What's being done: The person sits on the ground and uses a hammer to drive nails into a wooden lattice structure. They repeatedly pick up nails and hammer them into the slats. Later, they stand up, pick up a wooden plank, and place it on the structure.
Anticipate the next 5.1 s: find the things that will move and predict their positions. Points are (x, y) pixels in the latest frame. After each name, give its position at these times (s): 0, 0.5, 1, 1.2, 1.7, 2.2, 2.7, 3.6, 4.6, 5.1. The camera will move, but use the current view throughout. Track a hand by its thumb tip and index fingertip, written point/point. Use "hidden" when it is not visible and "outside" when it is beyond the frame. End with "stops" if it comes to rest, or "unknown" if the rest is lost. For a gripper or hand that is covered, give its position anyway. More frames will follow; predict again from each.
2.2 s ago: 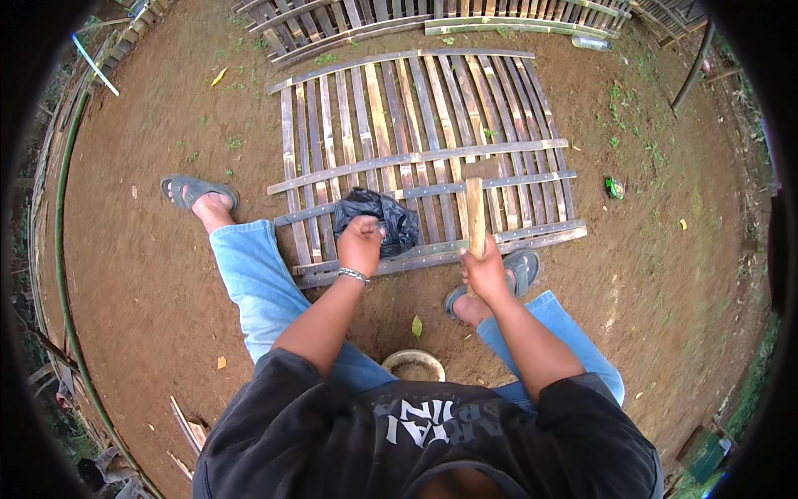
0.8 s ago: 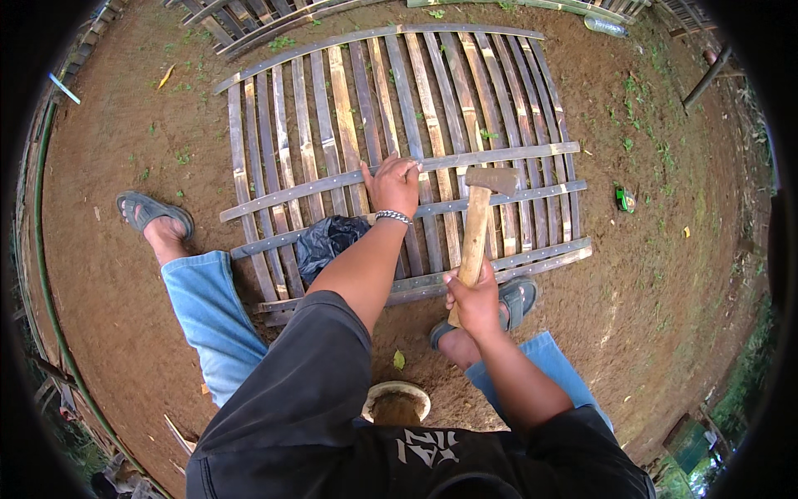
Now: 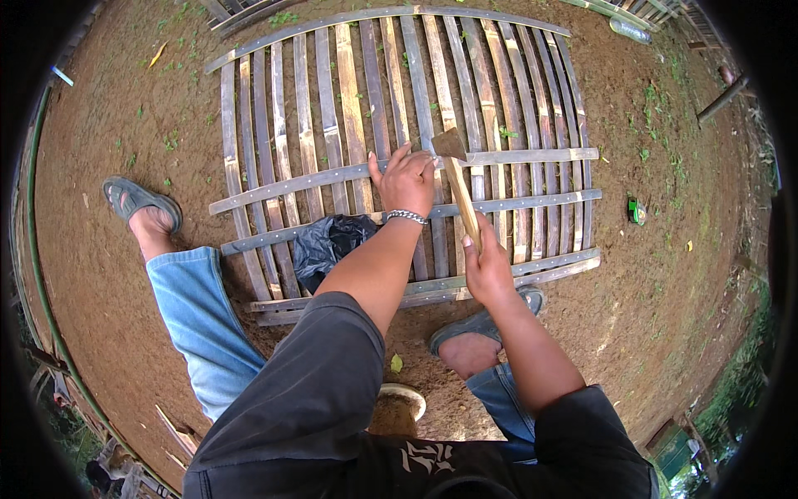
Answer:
wooden-handled hatchet: (460, 190) (466, 182) (460, 184) (467, 184) (471, 180) (463, 178) (468, 183) (475, 202) (558, 354) (557, 340)
left hand: (431, 162)/(430, 163) (430, 162)/(432, 163) (429, 165)/(431, 163) (431, 163)/(431, 162) (434, 169)/(427, 157) (439, 219)/(407, 149) (442, 217)/(410, 147) (443, 218)/(413, 147) (347, 264)/(349, 256) (353, 266)/(345, 260)
right hand: (469, 241)/(478, 211) (473, 235)/(483, 202) (474, 240)/(479, 209) (473, 237)/(481, 204) (481, 235)/(488, 201) (472, 236)/(479, 199) (476, 238)/(483, 203) (484, 253)/(489, 224) (533, 405)/(538, 385) (528, 395)/(537, 362)

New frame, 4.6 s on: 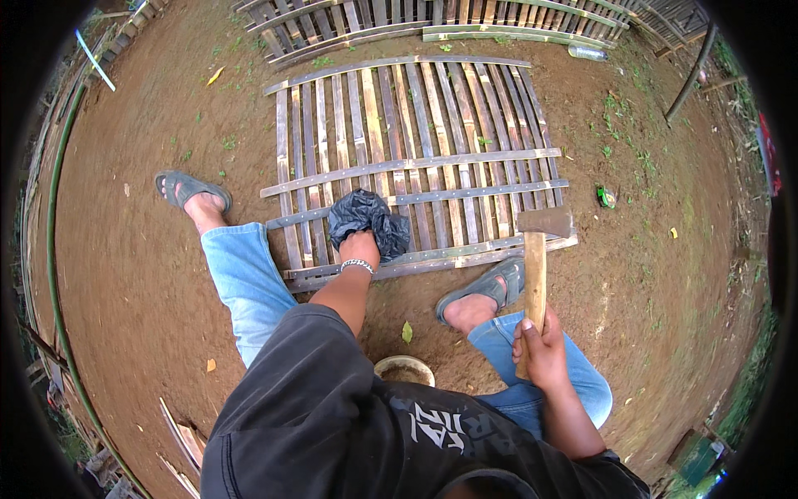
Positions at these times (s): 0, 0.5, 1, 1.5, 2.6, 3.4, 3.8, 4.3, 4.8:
wooden-handled hatchet: (536, 272) (533, 262) (528, 259) (526, 264) (506, 272) (502, 276) (503, 275) (482, 188) (475, 171)
small metal nail: hidden hidden (369, 238) (360, 230) (435, 165) (444, 163) stops
left hand: (367, 243)/(369, 239) (372, 243)/(366, 240) (365, 240)/(363, 235) (363, 236)/(358, 233) (436, 165)/(432, 165) (441, 164)/(440, 162) stops
right hand: (525, 321)/(527, 305) (519, 312)/(522, 286) (513, 309)/(516, 285) (511, 314)/(516, 288) (497, 323)/(501, 299) (495, 324)/(497, 303) (497, 322)/(499, 302) (487, 225)/(494, 203) (481, 204)/(487, 182)

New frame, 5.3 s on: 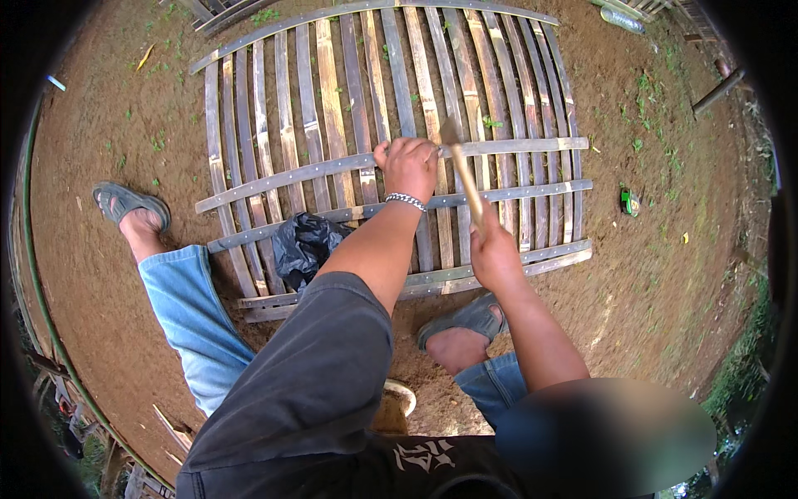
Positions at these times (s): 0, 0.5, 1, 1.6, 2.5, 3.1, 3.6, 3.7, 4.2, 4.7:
wooden-handled hatchet: (464, 175) (462, 180) (470, 173) (468, 177) (481, 178) (615, 264) (631, 382) (643, 395) (673, 403) (678, 468)
left hand: (432, 151)/(432, 151) (450, 203)/(414, 134) (444, 208)/(415, 135) unknown
right hand: (476, 227)/(484, 194) (473, 229)/(482, 196) (470, 226)/(484, 194) (475, 228)/(484, 200) (475, 226)/(486, 195) (599, 323)/(608, 300) (583, 428)/(596, 394) (588, 441)/(607, 403) (600, 446)/(626, 412) outside/(646, 466)

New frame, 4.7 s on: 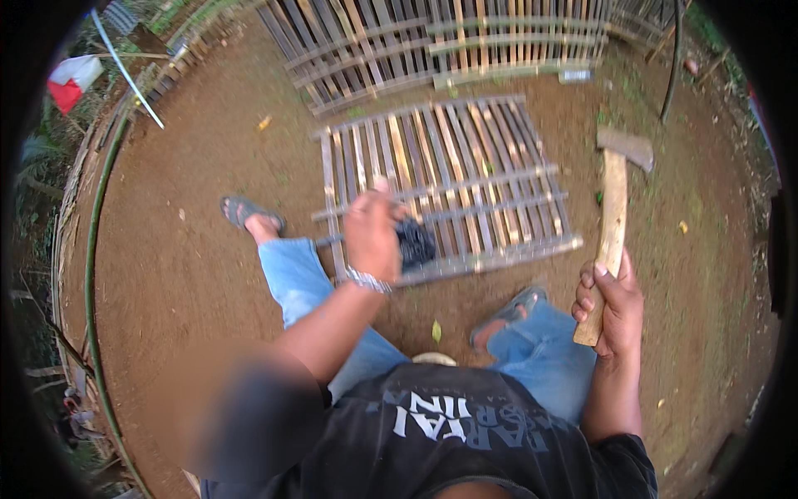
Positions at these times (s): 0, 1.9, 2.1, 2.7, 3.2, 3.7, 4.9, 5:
wooden-handled hatchet: (614, 215) (577, 196) (607, 205) (537, 232) (498, 210) (488, 205) (487, 198) (493, 192)
small metal nail: hidden (419, 257) (417, 252) (434, 252) (468, 188) stops
left hand: (380, 184)/(391, 202) (419, 256)/(408, 245) (419, 252)/(417, 246) (433, 252)/(432, 251) (467, 189)/(465, 190) stops
right hand: (600, 265)/(601, 240) (559, 248)/(568, 232) (583, 261)/(594, 247) (524, 271)/(532, 257) (491, 239)/(498, 228) (491, 232)/(497, 219) (498, 225)/(501, 208) (499, 221)/(502, 203)

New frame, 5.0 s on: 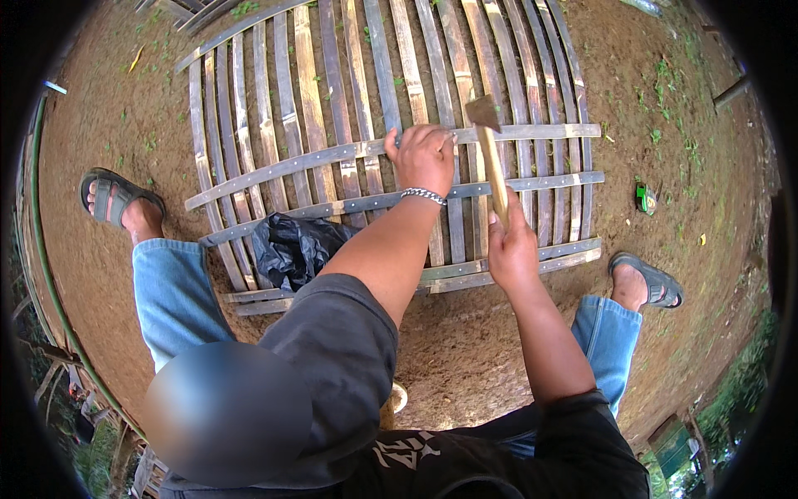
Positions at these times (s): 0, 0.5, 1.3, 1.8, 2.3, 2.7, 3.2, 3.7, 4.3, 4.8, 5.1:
wooden-handled hatchet: (491, 160) (482, 166) (493, 159) (476, 168) (520, 161) (529, 186) (480, 172) (511, 173) (568, 294) (514, 388) (505, 367)
left hand: (448, 136)/(448, 138) (447, 138)/(447, 139) (446, 140)/(448, 139) (427, 97)/(414, 68) stops
right hand: (493, 219)/(505, 185) (491, 225)/(501, 191) (496, 220)/(508, 183) (487, 226)/(497, 189) (501, 222)/(518, 185) (496, 229)/(512, 192) (489, 229)/(496, 195) (508, 228)/(522, 192) (534, 343)/(542, 326) (479, 432)/(497, 402) (467, 414)/(488, 383)

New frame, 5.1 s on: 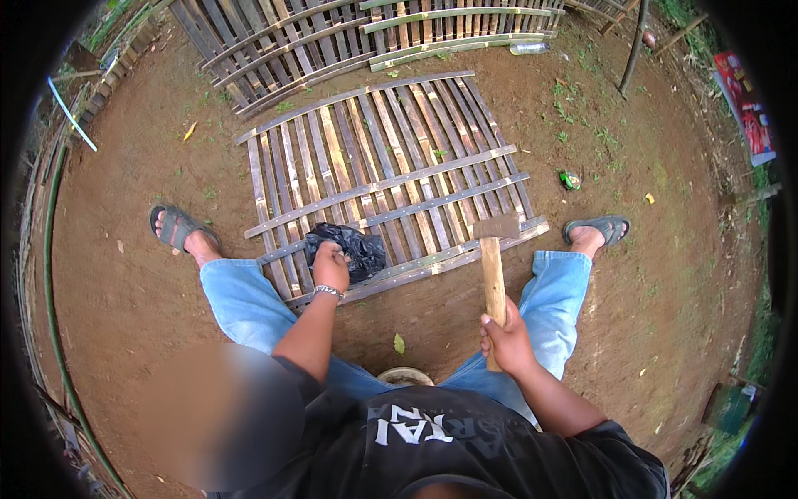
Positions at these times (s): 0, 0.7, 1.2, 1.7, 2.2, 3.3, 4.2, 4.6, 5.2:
wooden-handled hatchet: (493, 272) (491, 267) (508, 248) (484, 231) (464, 191) (467, 176) (468, 173) (459, 185) (465, 180)
small metal nail: (343, 254) (462, 312) (454, 244) (439, 172) stops
left hand: (337, 255)/(335, 248) (459, 307)/(461, 304) (454, 244)/(451, 245) (440, 175)/(438, 174) stops
right hand: (482, 319)/(489, 297) (462, 312)/(476, 291) (487, 286)/(497, 276) (478, 271)/(484, 254) (472, 222)/(475, 206) (477, 210)/(479, 189) (477, 205)/(479, 183) (474, 215)/(474, 195) (478, 212)/(480, 192)

